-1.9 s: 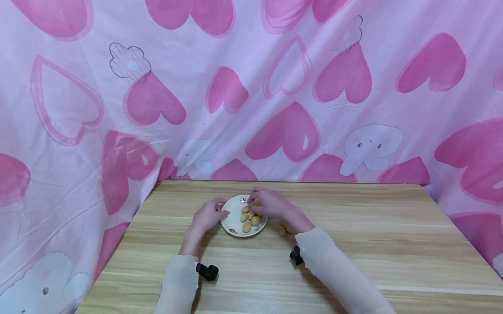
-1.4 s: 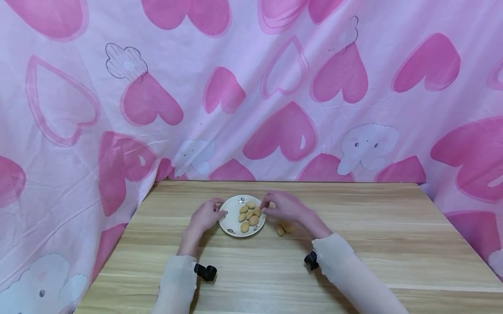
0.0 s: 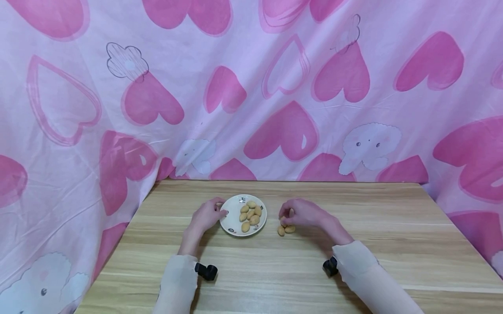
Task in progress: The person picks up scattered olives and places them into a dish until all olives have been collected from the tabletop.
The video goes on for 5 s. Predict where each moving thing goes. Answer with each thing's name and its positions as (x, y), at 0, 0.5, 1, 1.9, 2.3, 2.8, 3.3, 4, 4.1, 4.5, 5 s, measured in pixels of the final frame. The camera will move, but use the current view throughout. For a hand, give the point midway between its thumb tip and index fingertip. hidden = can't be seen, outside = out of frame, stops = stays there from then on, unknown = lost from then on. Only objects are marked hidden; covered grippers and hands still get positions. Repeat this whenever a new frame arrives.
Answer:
tan oval olive: (284, 222) (278, 217) (269, 215) (249, 215) (240, 216) (235, 218) (233, 221) stops
right hand: (282, 222) (276, 219) (269, 217) (247, 217) (239, 218) (235, 221) (235, 220) (255, 218) (258, 218) (269, 220) (279, 224)

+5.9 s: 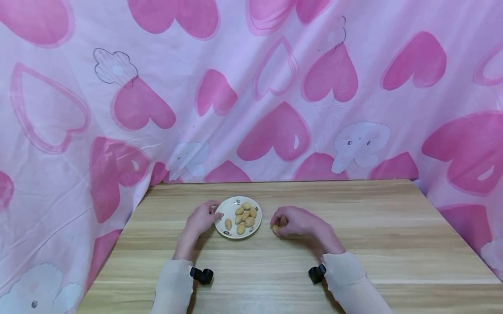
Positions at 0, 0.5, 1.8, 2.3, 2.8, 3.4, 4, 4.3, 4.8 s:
tan oval olive: (275, 229) (274, 226) (274, 222) (263, 215) (247, 211) (233, 211) (230, 214) stops
right hand: (276, 232) (274, 228) (274, 225) (263, 216) (246, 214) (233, 214) (229, 217) (229, 217) (244, 214)

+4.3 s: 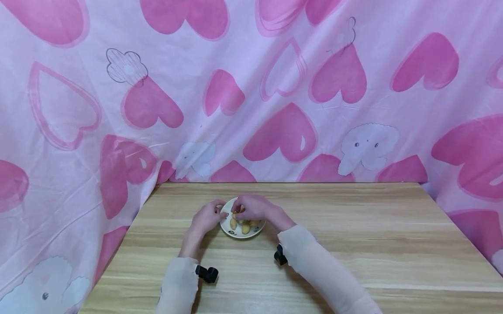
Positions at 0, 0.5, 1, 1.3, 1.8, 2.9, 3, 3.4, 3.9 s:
tan oval olive: (289, 231) (289, 231) (289, 231) (289, 231) (289, 230) (264, 214) (261, 213) (252, 210) (243, 207)
right hand: (234, 216) (249, 214) (266, 217) (275, 220) (288, 233) (265, 218) (263, 216) (252, 212) (242, 209)

